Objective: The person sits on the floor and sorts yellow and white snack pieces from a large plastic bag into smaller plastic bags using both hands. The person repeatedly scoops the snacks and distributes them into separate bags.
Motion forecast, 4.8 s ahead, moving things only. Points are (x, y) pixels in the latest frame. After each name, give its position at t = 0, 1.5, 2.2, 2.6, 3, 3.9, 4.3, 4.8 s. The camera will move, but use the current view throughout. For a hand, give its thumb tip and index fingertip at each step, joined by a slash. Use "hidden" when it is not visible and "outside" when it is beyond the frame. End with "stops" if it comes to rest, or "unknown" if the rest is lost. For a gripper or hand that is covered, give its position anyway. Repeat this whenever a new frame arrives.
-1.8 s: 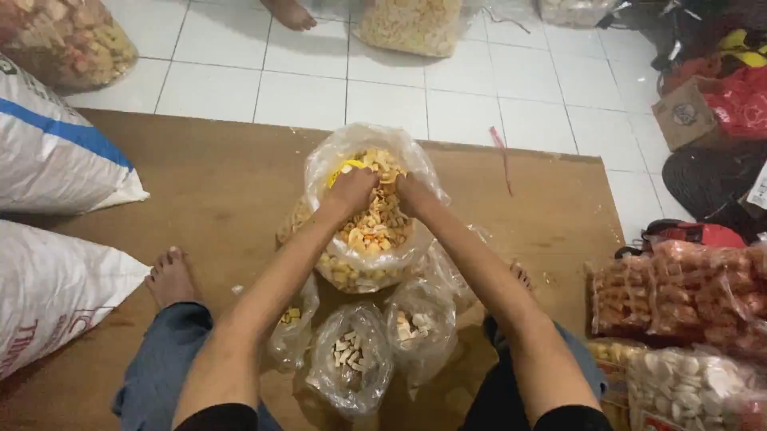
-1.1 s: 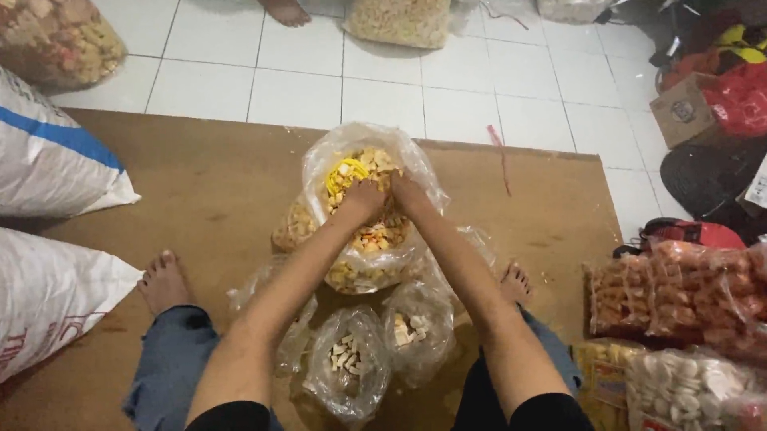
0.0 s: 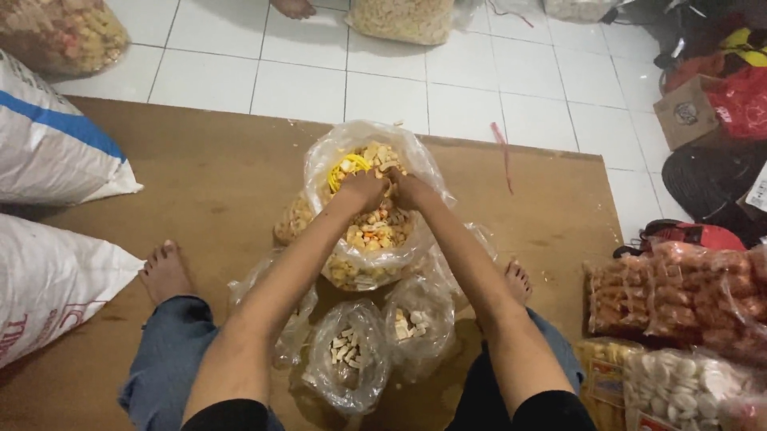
handful of yellow snack pieces: (385, 180) (402, 192) (318, 291) (312, 302) (310, 304) (306, 296) (304, 317) hidden
left hand: (383, 196)/(384, 188) (411, 196)/(408, 190) (318, 292)/(315, 283) (311, 310)/(310, 292) (313, 313)/(313, 292) (297, 311)/(301, 295) (307, 321)/(306, 313) (321, 311)/(328, 307)
right hand: (388, 202)/(389, 180) (395, 220)/(393, 190) (323, 318)/(303, 286) (312, 330)/(298, 300) (317, 315)/(300, 300) (306, 318)/(305, 304) (305, 336)/(294, 307) (326, 317)/(313, 296)

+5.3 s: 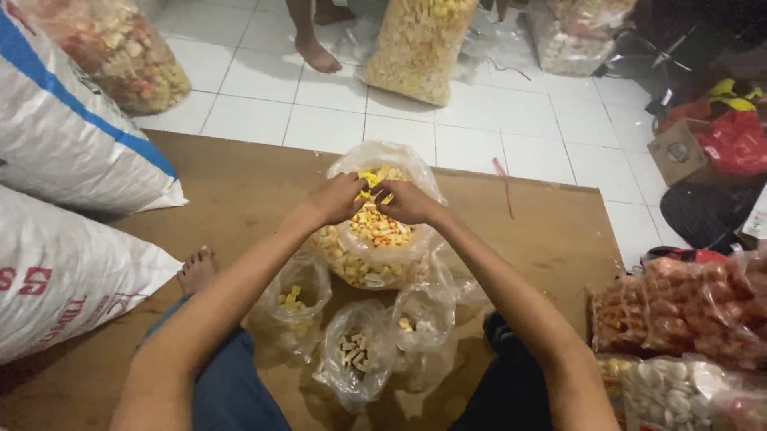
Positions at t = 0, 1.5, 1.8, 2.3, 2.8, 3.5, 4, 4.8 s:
left hand: (363, 203)/(362, 195) (367, 239)/(368, 228) (374, 242)/(376, 231) (378, 237)/(380, 232) (386, 221)/(389, 218) (360, 343)/(366, 335) (363, 298)/(365, 294) (380, 217)/(381, 215)
right hand: (378, 207)/(372, 194) (380, 243)/(377, 233) (384, 240)/(380, 232) (395, 236)/(390, 233) (391, 218)/(388, 212) (372, 335)/(368, 331) (398, 306)/(379, 297) (394, 221)/(391, 211)

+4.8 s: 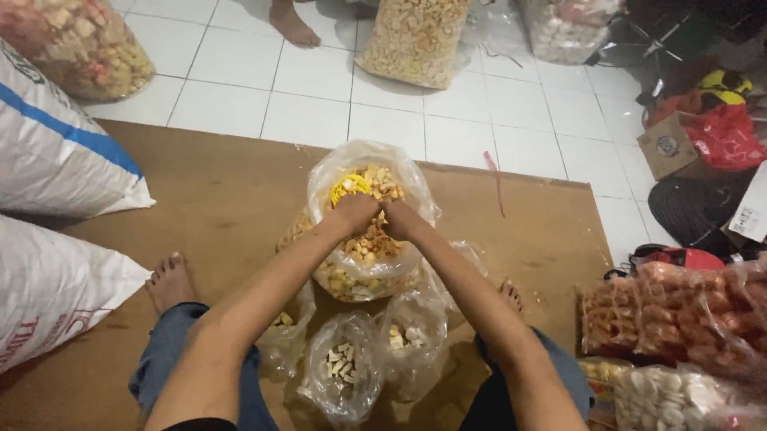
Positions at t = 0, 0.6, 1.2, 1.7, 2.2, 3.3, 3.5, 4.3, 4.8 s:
handful of white snack pieces: hidden hidden hidden hidden hidden hidden hidden (371, 181) (368, 255)
left hand: (366, 222)/(367, 219) (380, 225)/(377, 220) (361, 258)/(366, 256) (345, 372)/(349, 361) (362, 311)/(361, 304) (379, 188)/(378, 179) (380, 187)/(379, 178) (374, 195)/(375, 185) (360, 274)/(371, 270)
right hand: (381, 226)/(378, 214) (379, 222)/(377, 215) (372, 243)/(375, 243) (370, 363)/(361, 363) (390, 303)/(375, 286) (378, 200)/(383, 180) (378, 199)/(382, 181) (368, 200)/(373, 188) (365, 293)/(368, 276)

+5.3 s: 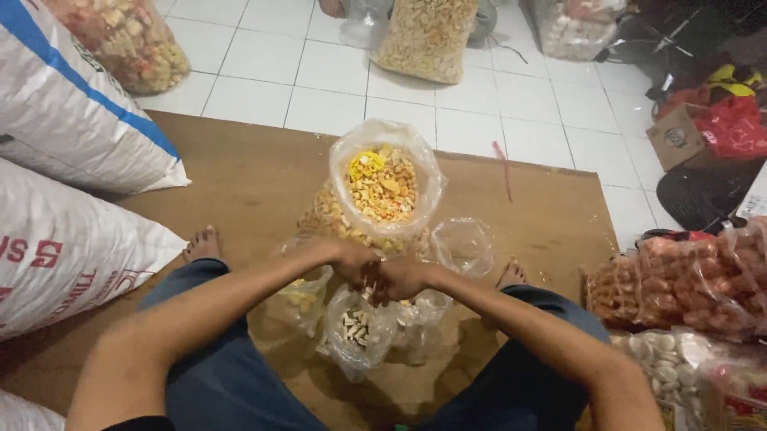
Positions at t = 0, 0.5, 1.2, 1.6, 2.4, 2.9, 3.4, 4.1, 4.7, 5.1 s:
handful of yellow snack pieces: hidden hidden hidden hidden hidden hidden (388, 197) (388, 185) (329, 200) (296, 242)
left hand: (357, 291)/(372, 282) (354, 303)/(359, 296) (349, 301)/(363, 286) (381, 203)/(380, 202) (377, 231)/(386, 210) (376, 232)/(384, 215) (378, 210)/(385, 199) (382, 193)/(384, 182) (334, 221)/(330, 200) (291, 256)/(295, 236)
right hand: (375, 298)/(375, 303) (365, 310)/(362, 309) (380, 306)/(378, 302) (399, 203)/(399, 199) (388, 253)/(395, 230) (380, 246)/(390, 211) (389, 209)/(388, 192) (401, 188)/(396, 174) (336, 196)/(328, 188) (310, 247)/(300, 231)

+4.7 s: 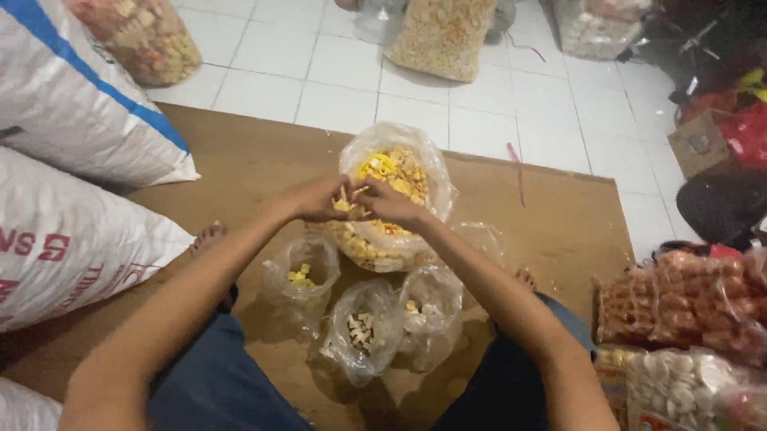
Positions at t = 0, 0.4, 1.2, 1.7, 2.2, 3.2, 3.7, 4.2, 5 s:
handful of yellow snack pieces: (346, 201) (311, 242) (311, 245) hidden hidden hidden hidden hidden hidden
handful of yellow snack pieces: hidden hidden hidden hidden hidden (343, 210) (310, 241) (312, 245) hidden
left hand: (351, 223)/(347, 201) (306, 256)/(310, 235) (315, 262)/(312, 240) (371, 216)/(371, 207) (401, 209)/(402, 201) (336, 215)/(335, 208) (305, 252)/(303, 243) (305, 255)/(309, 247) (395, 203)/(394, 197)
right hand: (354, 197)/(346, 189) (325, 248)/(315, 231) (322, 246)/(315, 235) (395, 197)/(391, 188) (406, 218)/(409, 212) (348, 218)/(343, 205) (314, 255)/(309, 246) (314, 256)/(311, 248) (411, 195)/(412, 187)

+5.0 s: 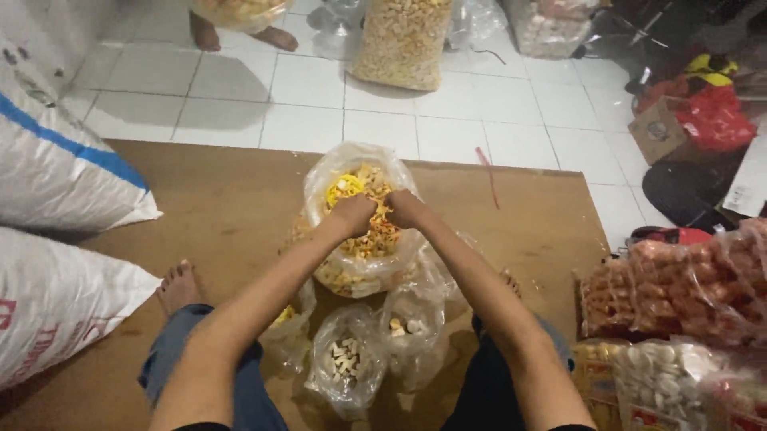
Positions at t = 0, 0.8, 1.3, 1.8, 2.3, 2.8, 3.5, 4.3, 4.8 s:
handful of yellow snack pieces: hidden hidden hidden (329, 230) (293, 266) (291, 280) (285, 285) hidden hidden
left hand: (368, 227)/(366, 220) (377, 207)/(375, 203) (377, 200)/(380, 191) (315, 239)/(317, 231) (281, 275)/(282, 268) (280, 283)/(279, 275) (283, 296)/(278, 282) (349, 235)/(352, 228) (361, 227)/(366, 221)
right hand: (384, 216)/(384, 207) (373, 224)/(379, 209) (375, 215)/(383, 195) (323, 244)/(320, 231) (287, 277)/(286, 263) (290, 278)/(285, 280) (286, 287)/(279, 284) (378, 237)/(376, 227) (390, 240)/(386, 230)

